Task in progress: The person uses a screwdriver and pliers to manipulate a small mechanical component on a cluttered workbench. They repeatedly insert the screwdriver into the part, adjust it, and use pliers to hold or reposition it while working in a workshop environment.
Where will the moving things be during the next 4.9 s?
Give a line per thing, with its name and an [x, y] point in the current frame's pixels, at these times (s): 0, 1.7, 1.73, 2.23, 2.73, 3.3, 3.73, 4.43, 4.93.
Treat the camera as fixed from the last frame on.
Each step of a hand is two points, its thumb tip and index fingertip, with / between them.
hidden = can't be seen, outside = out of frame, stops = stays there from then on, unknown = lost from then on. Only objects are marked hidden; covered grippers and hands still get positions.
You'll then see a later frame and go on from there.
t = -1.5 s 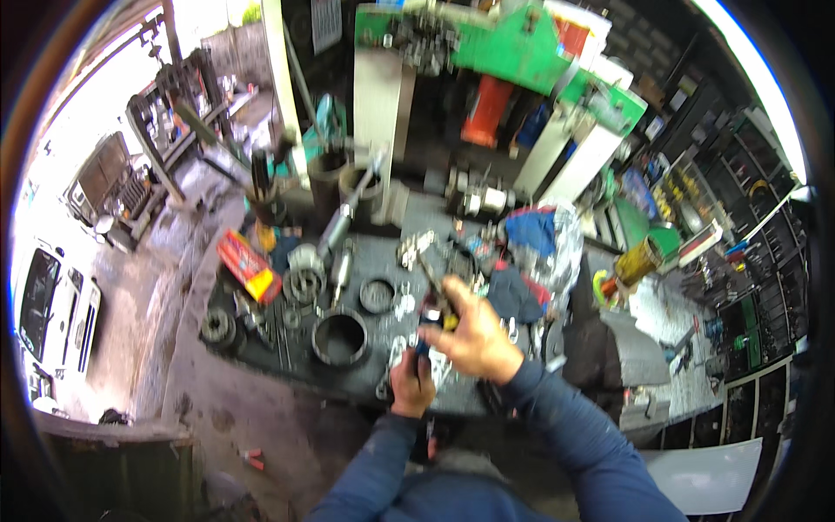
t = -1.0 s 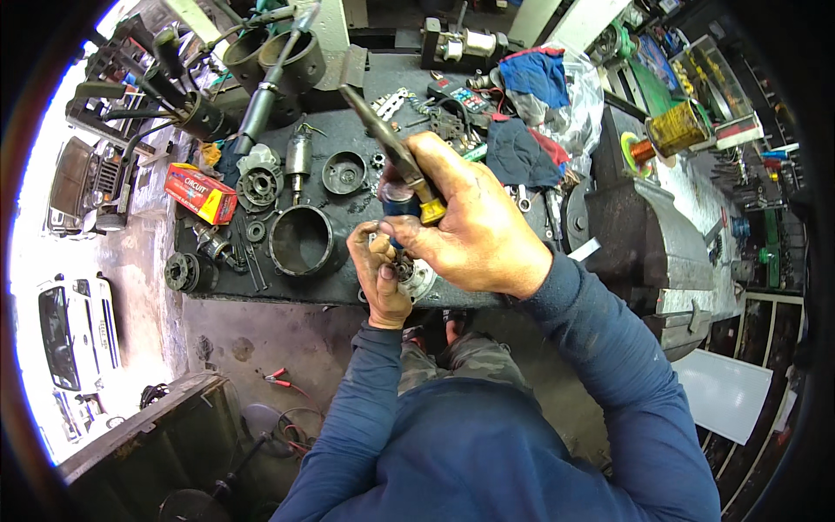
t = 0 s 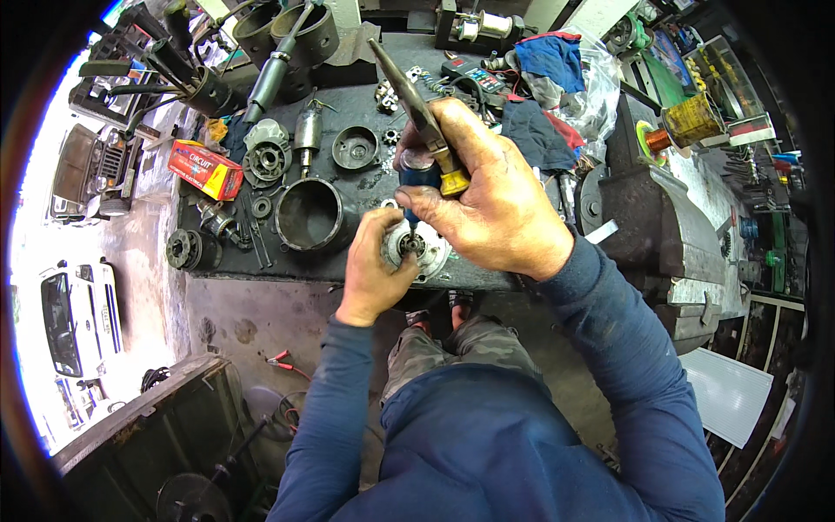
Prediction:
blue-handled screwdriver: [416, 180] [432, 202] [429, 197] [432, 193] [436, 189] [399, 180] [388, 173] [373, 176] [368, 174]
yellow-handled long-nose pliers: [429, 130] [471, 120] [470, 115] [476, 112] [478, 103] [393, 110] [395, 107] [370, 92] [370, 110]
left hand: [409, 253]/[400, 212] [417, 265]/[398, 221] [417, 263]/[398, 219] [420, 257]/[410, 229] [429, 251]/[404, 237] [400, 205]/[419, 186] [392, 209]/[415, 202] [379, 209]/[408, 208] [373, 208]/[408, 210]
right hand: [408, 195]/[410, 135] [431, 183]/[438, 131] [431, 182]/[439, 130] [434, 177]/[448, 130] [432, 164]/[452, 124] [379, 172]/[392, 118] [442, 122]/[381, 66] [443, 115]/[371, 47] [378, 176]/[368, 109]

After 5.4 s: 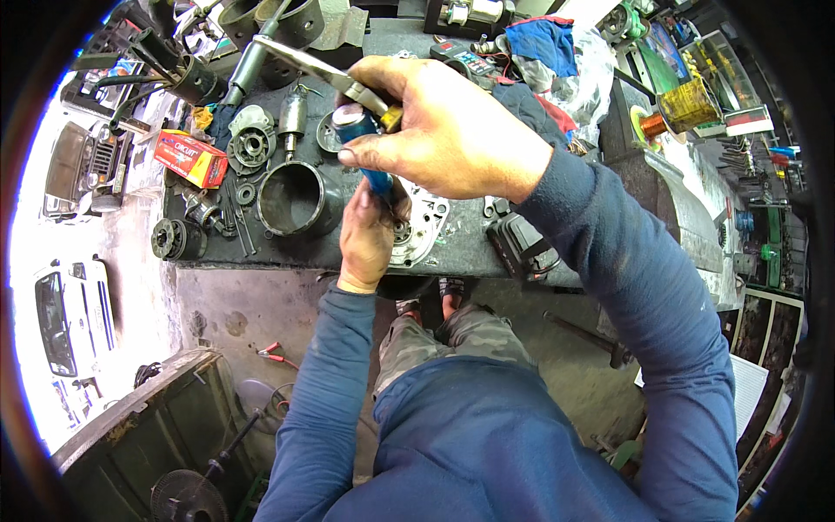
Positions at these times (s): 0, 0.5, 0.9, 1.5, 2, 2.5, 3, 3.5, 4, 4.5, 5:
blue-handled screwdriver: [369, 159] [383, 159] [385, 162] [383, 169] [395, 186] [411, 216] [418, 243] [430, 251] [452, 242] [391, 256] [400, 274]
yellow-handled long-nose pliers: [355, 90] [383, 80] [387, 78] [391, 104] [417, 121] [450, 154] [485, 219] [448, 259] [454, 297] [437, 277] [465, 311]
silver starter housing with pinion gear: [411, 226] [404, 225] [404, 224] [404, 225] [403, 226] [401, 229] [391, 231] [375, 224] [375, 224] [391, 226] [394, 225]
left hand: [357, 189]/[391, 170] [402, 246]/[391, 197] [412, 239]/[379, 194] [416, 234]/[390, 208] [408, 238]/[392, 205] [415, 236]/[404, 216] [424, 233]/[386, 188] [445, 241]/[433, 226] [442, 243]/[431, 226] [419, 238]/[391, 201] [420, 236]/[404, 213]
right hand: [352, 153]/[357, 86] [369, 143]/[373, 92] [374, 146]/[377, 96] [384, 179]/[381, 122] [397, 196]/[393, 137] [424, 236]/[414, 174] [441, 268]/[433, 203] [420, 293]/[401, 237] [490, 288]/[394, 234] [425, 290]/[411, 258] [434, 307]/[417, 285]

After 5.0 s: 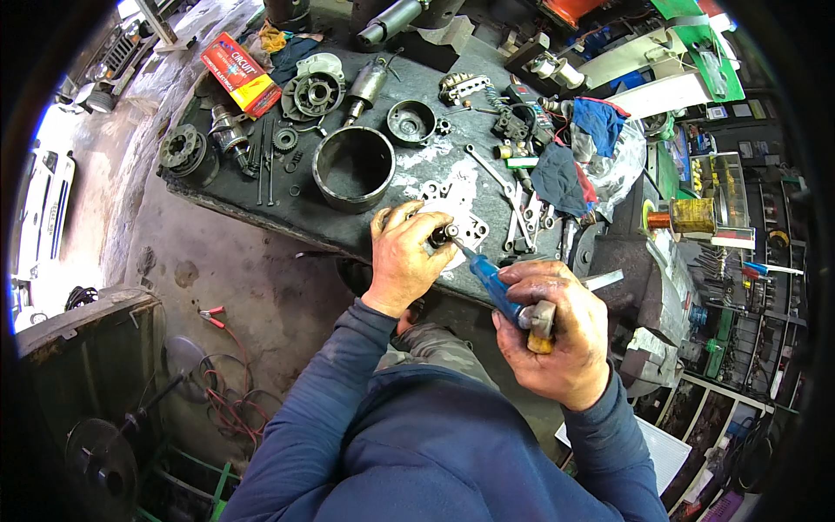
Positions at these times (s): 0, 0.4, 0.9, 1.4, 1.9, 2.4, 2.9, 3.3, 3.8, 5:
blue-handled screwdriver: [488, 278] [490, 275] [481, 292] [489, 279] [444, 267] [447, 286] [451, 310] [467, 313] [472, 308] [476, 307]
yellow-handled long-nose pliers: [541, 324] [540, 296] [508, 297] [533, 283] [491, 286] [445, 297] [566, 193] [519, 231] [517, 233] [517, 217]
left hand: [453, 247]/[447, 221] [452, 243]/[442, 220] [448, 240]/[445, 219] [447, 241]/[446, 223] [459, 263]/[451, 220] [481, 299]/[454, 221] [481, 284]/[470, 272] [494, 284]/[489, 275] [507, 290]/[500, 278] [510, 290]/[511, 274]
right hand: [502, 315]/[515, 292] [495, 302]/[511, 276] [474, 304]/[490, 272] [490, 300]/[507, 273] [467, 311]/[491, 281] [452, 329]/[479, 278] [580, 248]/[575, 201] [552, 236]/[529, 206] [561, 244]/[549, 228] [577, 233]/[542, 218]

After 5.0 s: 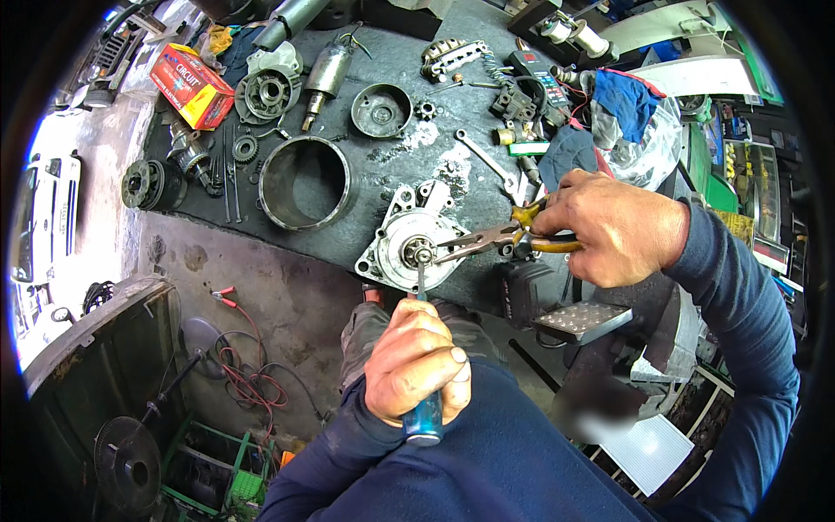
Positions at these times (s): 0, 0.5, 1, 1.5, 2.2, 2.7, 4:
blue-handled screwdriver: [421, 385] [425, 388] [411, 383] [408, 384] [374, 348] [372, 345] [385, 378]
yellow-handled long-nose pliers: [509, 234] [503, 233] [500, 223] [499, 225] [490, 216] [504, 166] [496, 180]
silver starter housing with pinion gear: [415, 247] [415, 247] [415, 247] [415, 247] [415, 247] [415, 247] [434, 249]
left hand: [474, 355]/[464, 355] [474, 356]/[468, 357] [467, 358]/[451, 357] [463, 360]/[448, 360] [416, 320]/[399, 312] [414, 315]/[397, 307] [419, 325]/[418, 283]
right hand: [583, 263]/[543, 234] [575, 256]/[535, 231] [568, 225]/[532, 211] [563, 220]/[544, 211] [550, 220]/[537, 209] [558, 189]/[553, 183] [343, 413]/[358, 376]

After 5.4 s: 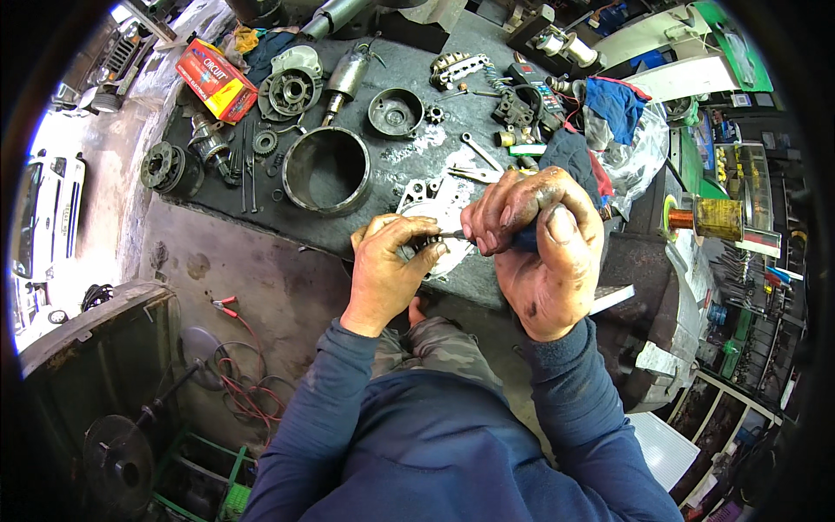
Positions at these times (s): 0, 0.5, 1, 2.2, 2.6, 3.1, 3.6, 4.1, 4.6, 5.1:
blue-handled screwdriver: [511, 236] [489, 237] [479, 259] [510, 240] [506, 219] [502, 214] [504, 209] [501, 208] [509, 216] [513, 234]
right hand: [558, 220]/[506, 219] [529, 241]/[486, 238] [527, 299]/[490, 278] [568, 235]/[525, 215] [551, 176]/[533, 166] [554, 165]/[533, 163] [554, 161]/[536, 162] [543, 164]/[532, 163] [556, 168]/[535, 172] [540, 221]/[525, 217]

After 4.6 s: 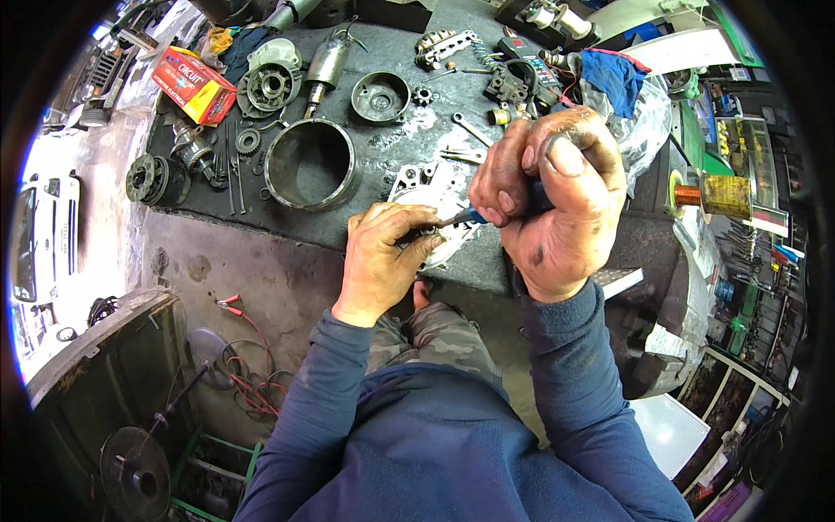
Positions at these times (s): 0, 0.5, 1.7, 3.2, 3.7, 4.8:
blue-handled screwdriver: [502, 206] [508, 226] [507, 224] [468, 198] [479, 193] [486, 197]
yellow-handled long-nose pliers: [470, 155] [470, 155] [470, 155] [492, 162] [584, 142] [711, 150]
left hand: [436, 241]/[433, 220] [438, 245]/[435, 225] [430, 246]/[418, 199] [459, 224]/[454, 212] [469, 222]/[463, 206] [477, 225]/[473, 202]
right hand: [554, 149]/[531, 154] [538, 212]/[522, 205] [560, 152]/[546, 160] [536, 180]/[509, 136] [661, 185]/[637, 152] [637, 215]/[657, 134]

